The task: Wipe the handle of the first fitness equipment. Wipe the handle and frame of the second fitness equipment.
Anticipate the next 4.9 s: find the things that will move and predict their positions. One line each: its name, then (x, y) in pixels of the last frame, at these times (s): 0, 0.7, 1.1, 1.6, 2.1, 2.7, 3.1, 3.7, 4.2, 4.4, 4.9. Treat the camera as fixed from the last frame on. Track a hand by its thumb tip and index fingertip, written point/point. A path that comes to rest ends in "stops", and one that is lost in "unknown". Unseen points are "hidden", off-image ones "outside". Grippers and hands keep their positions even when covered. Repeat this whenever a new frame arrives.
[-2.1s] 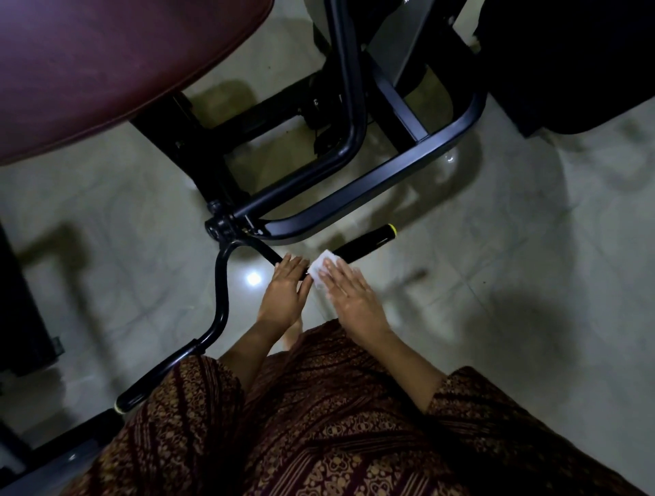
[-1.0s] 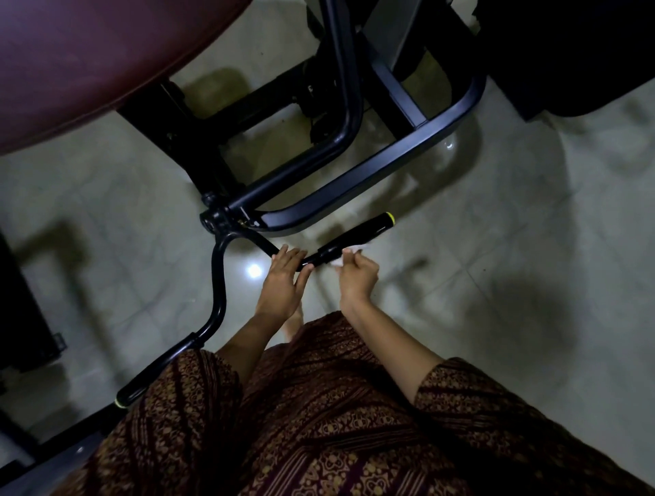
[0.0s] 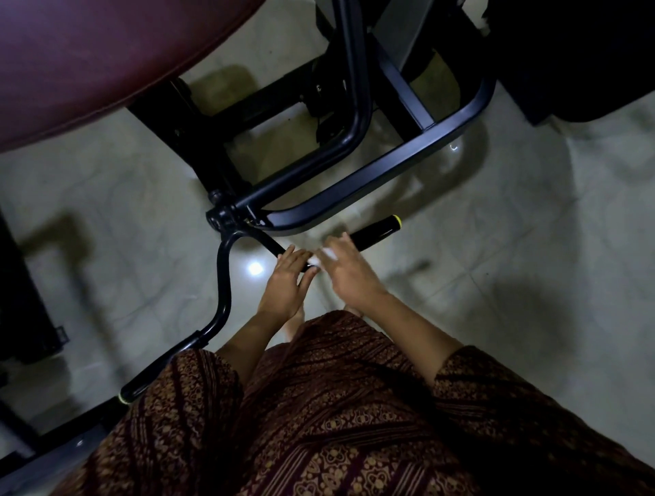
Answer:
white wipe: (322, 257) (345, 240) (328, 253) (324, 255) (326, 255) (392, 229) outside outside outside outside outside
left hand: (315, 269)/(310, 254) (313, 268)/(310, 252) (314, 269)/(310, 254) (313, 269)/(311, 255) (310, 270)/(310, 253) (370, 228)/(366, 214) outside outside outside outside outside
right hand: (332, 265)/(319, 248) (360, 241)/(358, 232) (364, 264)/(339, 243) (344, 267)/(328, 254) (334, 252)/(337, 238) (408, 231)/(398, 220) outside outside outside outside outside

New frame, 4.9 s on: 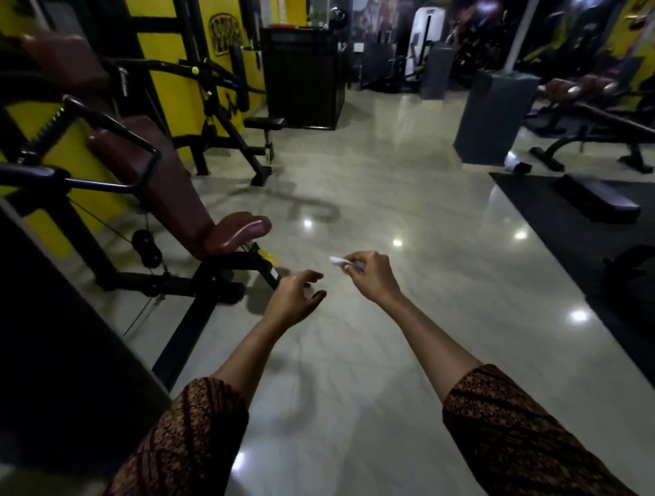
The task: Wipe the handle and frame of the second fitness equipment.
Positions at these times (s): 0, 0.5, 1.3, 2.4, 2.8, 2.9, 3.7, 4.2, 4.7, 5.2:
white wipe: (342, 262) (303, 191) (211, 145) (6, 130) (15, 161) (30, 146) (19, 146) (20, 147) (33, 129) (36, 125)
left hand: (321, 288)/(317, 272) (294, 207)/(289, 198) (198, 158)/(186, 156) (18, 151)/outside (22, 144)/outside (25, 147)/outside (19, 161)/outside (25, 151)/outside (29, 147)/outside (34, 144)/(3, 131)
right hand: (343, 262)/(342, 265) (305, 192)/(305, 196) (218, 146)/(212, 146) (18, 132)/(4, 131) (26, 152)/(24, 158) (44, 141)/(40, 148) (29, 139)/(5, 141) (45, 145)/(6, 151) (45, 131)/(34, 135) (47, 123)/(42, 130)

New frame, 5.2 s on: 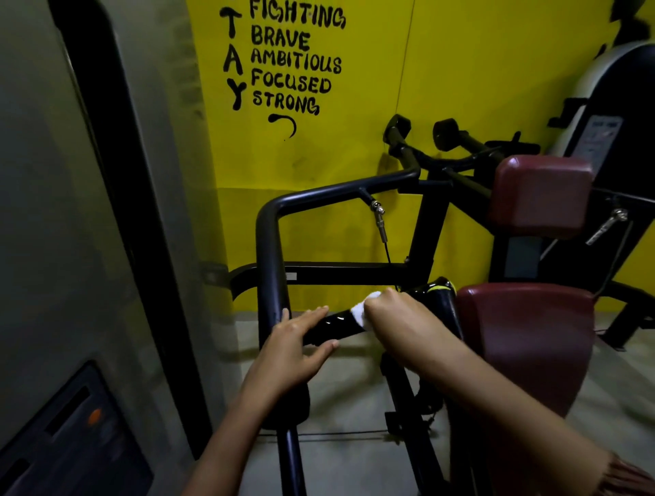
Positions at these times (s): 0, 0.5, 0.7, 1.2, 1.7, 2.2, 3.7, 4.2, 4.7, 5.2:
white wipe: (363, 310) (366, 312) (378, 305) (391, 297) (422, 287) (398, 269) (439, 299) (455, 341) (457, 331) (471, 464)
left hand: (337, 330)/(329, 293) (360, 325)/(352, 303) (355, 324)/(343, 301) (360, 326)/(344, 306) (360, 326)/(345, 307) (357, 327)/(341, 308) (381, 340)/(381, 300) (437, 342)/(441, 298) (434, 344)/(441, 295) (433, 347)/(441, 303)
right hand: (380, 314)/(364, 319) (371, 312)/(358, 309) (386, 311)/(373, 309) (404, 301)/(404, 303) (428, 293)/(415, 293) (395, 264)/(391, 266) (430, 315)/(435, 283) (444, 354)/(451, 323) (456, 327)/(450, 319) outside/(466, 459)

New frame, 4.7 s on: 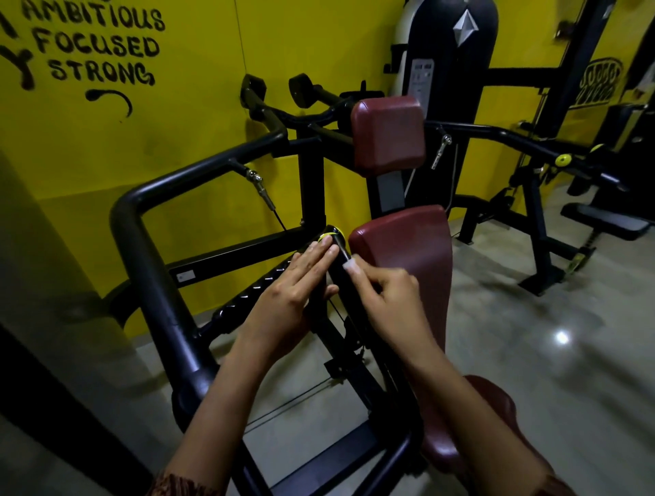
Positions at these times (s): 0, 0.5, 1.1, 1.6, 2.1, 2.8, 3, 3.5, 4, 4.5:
white wipe: (350, 266) (386, 369) (380, 435) (356, 465) (402, 409) (368, 332) (340, 287) (343, 274) (348, 268) (390, 306)
left hand: (334, 284)/(328, 239) (334, 287)/(331, 247) (343, 369)/(340, 323) outside/(274, 468) outside/(278, 484) (381, 444)/(339, 388) (387, 420)/(341, 369) (378, 330)/(335, 291) (375, 323)/(338, 292) (391, 342)/(353, 313)
right hand: (347, 263)/(343, 258) (390, 407)/(382, 367) (369, 475)/(362, 448) outside/(339, 482) (398, 464)/(378, 441) (379, 379)/(356, 356) (350, 319)/(331, 303) (349, 292)/(326, 275) (350, 291)/(336, 259) (403, 307)/(385, 275)

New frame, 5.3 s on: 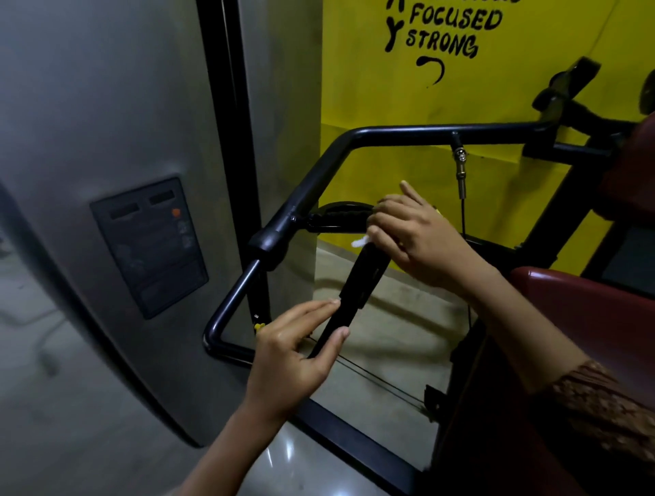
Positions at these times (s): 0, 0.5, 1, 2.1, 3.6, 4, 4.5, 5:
white wipe: (361, 241) (380, 221) (384, 243) (364, 251) (332, 307) (370, 242) (369, 245) (346, 284)
left hand: (345, 326)/(340, 300) (352, 315)/(345, 290) (349, 326)/(344, 287) (322, 347)/(317, 307) (325, 340)/(322, 303) stops
right hand: (364, 232)/(371, 236) (388, 242)/(386, 213) (380, 272)/(391, 239) (368, 259)/(364, 237) (338, 286)/(345, 285) (368, 264)/(368, 234) (370, 259)/(380, 228) (353, 280)/(341, 277)

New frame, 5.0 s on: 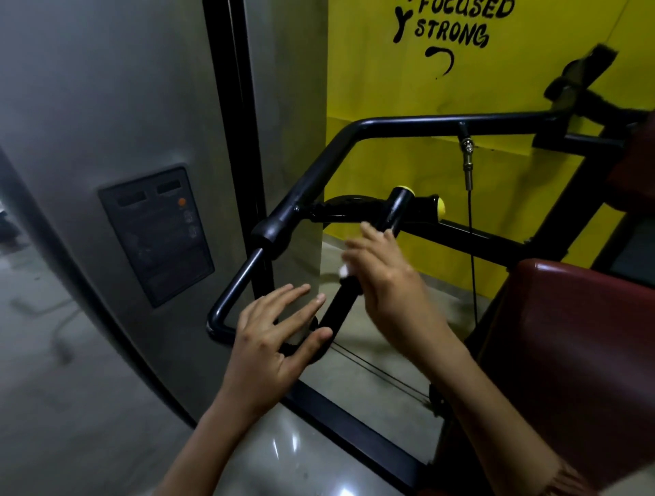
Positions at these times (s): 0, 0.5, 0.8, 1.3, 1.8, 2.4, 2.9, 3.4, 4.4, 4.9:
white wipe: (346, 270) (329, 167) (311, 196) (308, 212) (325, 205) (378, 215) (391, 191) (382, 212) (352, 201) (388, 202)
left hand: (323, 319)/(320, 287) (292, 211)/(292, 198) (300, 204)/(298, 177) (305, 206)/(309, 179) (314, 204)/(325, 182) (341, 207)/(353, 195) (344, 208)/(355, 195) (338, 204)/(345, 196) (310, 207)/(316, 196) (322, 207)/(330, 196)
right hand: (353, 266)/(342, 264) (332, 157)/(328, 165) (312, 191)/(308, 195) (314, 211)/(305, 205) (327, 208)/(345, 212) (391, 215)/(373, 208) (386, 195)/(418, 204) (388, 204)/(377, 209) (340, 203)/(359, 205) (382, 207)/(396, 212)

